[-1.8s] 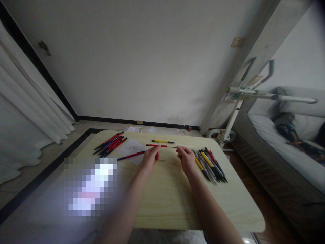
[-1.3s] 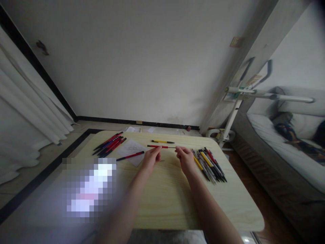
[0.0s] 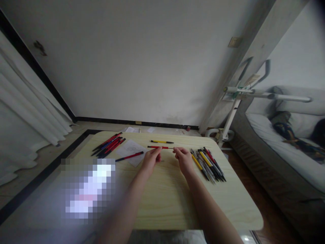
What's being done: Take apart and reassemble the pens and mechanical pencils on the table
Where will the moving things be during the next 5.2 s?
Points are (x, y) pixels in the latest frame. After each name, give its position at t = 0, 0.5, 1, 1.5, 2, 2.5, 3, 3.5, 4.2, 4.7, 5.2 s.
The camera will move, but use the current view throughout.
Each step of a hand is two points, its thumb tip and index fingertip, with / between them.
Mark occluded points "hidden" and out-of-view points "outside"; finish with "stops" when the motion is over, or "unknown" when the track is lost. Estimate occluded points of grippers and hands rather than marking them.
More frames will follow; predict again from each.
red pen barrel with refill: (158, 147) (158, 147) (158, 147) (157, 146) (155, 145) (154, 144) (154, 145) (150, 144) stops
small metal pen spring: (162, 161) (162, 161) (162, 161) (162, 161) (162, 161) (162, 161) (162, 160) (166, 154) (167, 151) stops
left hand: (161, 149)/(161, 154) (160, 149)/(161, 155) (160, 149)/(162, 153) (159, 148)/(160, 154) (158, 147)/(157, 152) (156, 147)/(156, 152) (156, 147)/(156, 152) (153, 146)/(152, 152) stops
right hand: (175, 149)/(173, 151) (175, 149)/(173, 152) (174, 149)/(173, 151) (172, 150)/(171, 149) (166, 157)/(165, 156) (165, 161)/(163, 161) (166, 160)/(164, 160) (169, 155)/(167, 155) (171, 153)/(169, 153) stops

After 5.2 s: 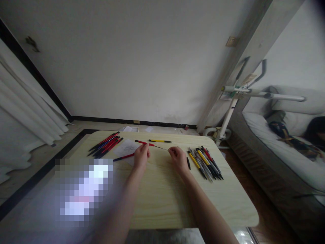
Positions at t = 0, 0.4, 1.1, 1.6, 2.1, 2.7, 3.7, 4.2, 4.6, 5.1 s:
left hand: (149, 145)/(148, 152) (150, 145)/(149, 152) (152, 146)/(151, 154) (154, 146)/(153, 153) (155, 147)/(154, 153) (156, 147)/(154, 152) (155, 147)/(153, 152) (152, 146)/(151, 153) stops
right hand: (170, 151)/(169, 151) (170, 151)/(168, 151) (170, 151)/(168, 152) (169, 151)/(168, 152) (170, 151)/(168, 152) (171, 150)/(169, 151) (172, 149)/(170, 148) (173, 149)/(173, 153) (174, 149)/(175, 153) (176, 151)/(177, 154)

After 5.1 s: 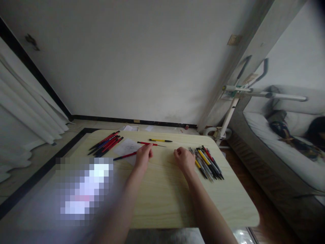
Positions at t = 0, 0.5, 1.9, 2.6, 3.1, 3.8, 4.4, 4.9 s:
black pen grip section: hidden hidden hidden hidden hidden (175, 158) (176, 144) (178, 146)
right hand: (177, 151)/(177, 154) (177, 151)/(176, 154) (178, 149)/(177, 150) (177, 151)/(176, 152) (177, 151)/(177, 151) (176, 152)/(174, 150) (178, 146)/(175, 144) (177, 148)/(178, 148)

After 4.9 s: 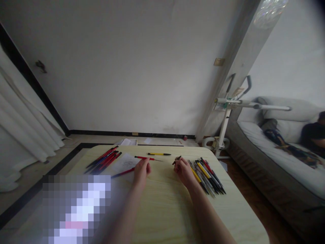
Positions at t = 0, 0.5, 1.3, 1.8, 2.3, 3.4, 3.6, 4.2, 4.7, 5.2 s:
red pen barrel with refill: (145, 158) (138, 157) (143, 158) (145, 158) stops
black pen grip section: (177, 160) (171, 161) (170, 159) (169, 160) stops
left hand: (149, 159)/(148, 166) (143, 157)/(141, 164) unknown
right hand: (176, 162)/(178, 162) (174, 162)/(173, 161) (176, 160)/(173, 158) (174, 161)/(172, 159) stops

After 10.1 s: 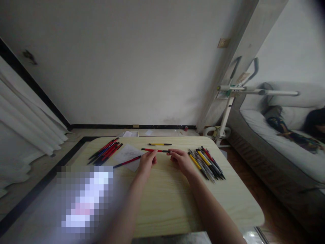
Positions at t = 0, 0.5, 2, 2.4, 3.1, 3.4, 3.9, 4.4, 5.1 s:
right hand: (172, 153)/(169, 150) (172, 153)/(169, 150) (170, 153)/(167, 152) (169, 153)/(167, 152) (169, 153)/(167, 152) (169, 153)/(167, 153) (169, 153)/(167, 153) (169, 152)/(166, 157) (170, 151)/(168, 160)

